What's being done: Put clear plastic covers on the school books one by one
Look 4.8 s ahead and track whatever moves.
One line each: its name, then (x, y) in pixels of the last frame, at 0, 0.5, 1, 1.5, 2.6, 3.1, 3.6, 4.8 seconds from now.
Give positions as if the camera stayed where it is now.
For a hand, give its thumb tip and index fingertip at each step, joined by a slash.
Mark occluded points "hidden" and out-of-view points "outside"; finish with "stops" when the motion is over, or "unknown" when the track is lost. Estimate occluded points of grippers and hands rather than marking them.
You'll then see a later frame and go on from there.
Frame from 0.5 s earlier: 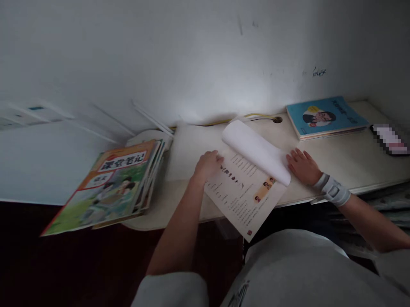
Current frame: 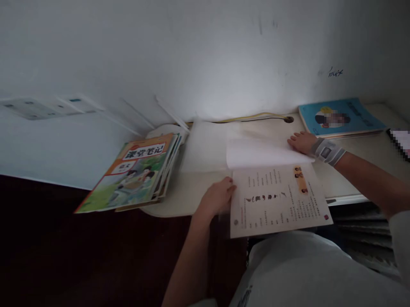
white encyclopedia book with orange gourd house picture: (274, 183) (275, 187) (270, 184) (271, 181) (268, 181) (270, 179) (272, 177) (284, 180)
clear plastic book cover: (266, 147) (264, 147) (264, 145) (264, 142) (257, 148) (259, 150) (261, 147) (271, 149)
left hand: (229, 183)/(228, 179) (294, 163)/(283, 151) (287, 163)/(275, 159) (283, 154)/(271, 159) (276, 134)/(277, 136) (274, 138)/(273, 140) (231, 150)/(231, 149) (254, 163)/(249, 154)
right hand: (293, 146)/(289, 144) (290, 143)/(289, 145) (295, 144)/(286, 133) (290, 144)/(289, 145) (283, 157)/(285, 148) (286, 154)/(289, 146) (282, 151)/(290, 148) (275, 168)/(272, 156)

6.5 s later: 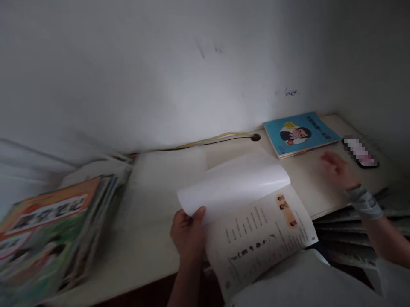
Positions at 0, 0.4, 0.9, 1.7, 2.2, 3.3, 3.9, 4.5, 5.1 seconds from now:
white encyclopedia book with orange gourd house picture: (246, 213) (255, 192) (260, 185) (260, 184) (260, 183) (261, 183) (262, 183) (263, 181) (260, 188)
clear plastic book cover: (232, 172) (239, 153) (245, 149) (250, 150) (244, 132) (251, 138) (252, 138) (254, 140) (251, 150)
left hand: (203, 208)/(195, 210) (203, 189)/(202, 192) (213, 162)/(212, 161) (201, 159)/(199, 177) (214, 176)/(212, 182) (210, 192)/(207, 185) (208, 185)/(207, 185) (213, 180)/(214, 179) (209, 177)/(212, 180)
right hand: (312, 170)/(309, 163) (283, 170)/(283, 170) (280, 158)/(282, 159) (283, 147)/(285, 150) (286, 148)/(289, 149) (284, 154)/(288, 148) (286, 154)/(291, 148) (289, 152)/(295, 148) (293, 163)/(292, 161)

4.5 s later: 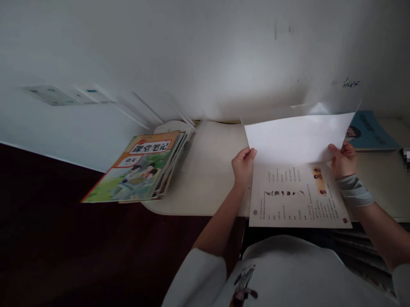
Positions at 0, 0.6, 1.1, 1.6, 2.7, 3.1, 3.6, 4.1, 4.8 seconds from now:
white encyclopedia book with orange gourd house picture: (297, 167) (292, 173) (291, 173) (292, 169) (292, 193) (290, 187) (289, 193) (291, 198) (291, 202)
clear plastic book cover: (299, 126) (292, 136) (289, 138) (290, 138) (292, 190) (290, 187) (290, 195) (292, 199) (295, 203)
left hand: (254, 153)/(255, 153) (252, 150)/(253, 153) (248, 156)/(248, 164) (249, 142)/(250, 150) (293, 211)/(288, 180) (253, 166)/(252, 162) (254, 162)/(252, 164) (253, 167)/(253, 169) (252, 171)/(250, 171)
right hand: (330, 146)/(337, 144) (332, 158)/(330, 156) (329, 151)/(326, 151) (331, 132)/(332, 144) (293, 217)/(289, 188) (327, 160)/(326, 161) (327, 169)/(328, 170) (327, 165)/(330, 168) (326, 167)/(331, 169)

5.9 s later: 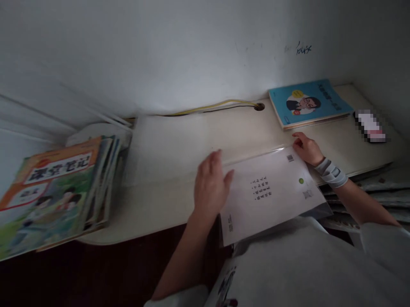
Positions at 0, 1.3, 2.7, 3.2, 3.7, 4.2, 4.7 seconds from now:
white encyclopedia book with orange gourd house picture: (268, 193) (263, 186) stops
clear plastic book cover: (270, 193) (264, 187) (263, 187) (263, 182) (263, 176) (264, 178) (264, 175)
left hand: (232, 170)/(222, 151) (309, 199)/(315, 187) (305, 204)/(305, 185) (282, 139)/(278, 142) (279, 139)/(279, 140) (282, 137)/(281, 142) (283, 137)/(283, 141)
right hand: (295, 145)/(291, 136) (303, 147)/(299, 142) (302, 166)/(296, 148) (297, 163)/(299, 158) (298, 169)/(306, 169) (303, 162)/(311, 165) (303, 160)/(307, 162)

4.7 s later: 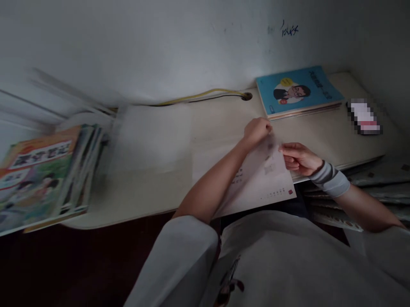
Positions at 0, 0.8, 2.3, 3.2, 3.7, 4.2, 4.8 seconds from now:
white encyclopedia book with orange gourd house picture: (243, 177) (243, 177) (248, 171) (240, 174) (269, 113) (289, 147) (272, 146)
clear plastic book cover: (243, 168) (244, 173) (260, 167) (259, 169) (198, 176) (221, 158) (204, 174)
left hand: (269, 129)/(270, 134) (270, 130)/(270, 136) (229, 171)/(224, 150) (215, 153)/(219, 150) (129, 153)/(201, 137) (181, 158)/(198, 139) (274, 204)/(270, 170)
right hand: (278, 152)/(286, 154) (278, 148)/(281, 136) (258, 159)/(254, 141) (252, 196)/(241, 190) (304, 86)/(301, 98) (307, 134)/(306, 134) (290, 130)/(288, 119)

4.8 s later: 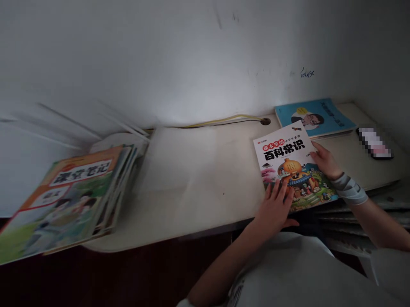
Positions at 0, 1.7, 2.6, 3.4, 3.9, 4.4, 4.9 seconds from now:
white encyclopedia book with orange gourd house picture: (293, 167) (291, 170) (277, 189) (272, 185) (266, 191) (267, 189) (267, 186)
clear plastic book cover: (221, 192) (221, 192) (221, 192) (209, 198) (210, 205) (205, 212) (206, 212)
left hand: (300, 226)/(293, 190) (282, 216)/(283, 217) (251, 232)/(253, 220) (218, 197)/(220, 192) (228, 214)/(227, 204) (211, 234)/(218, 247) (238, 229)/(244, 230)

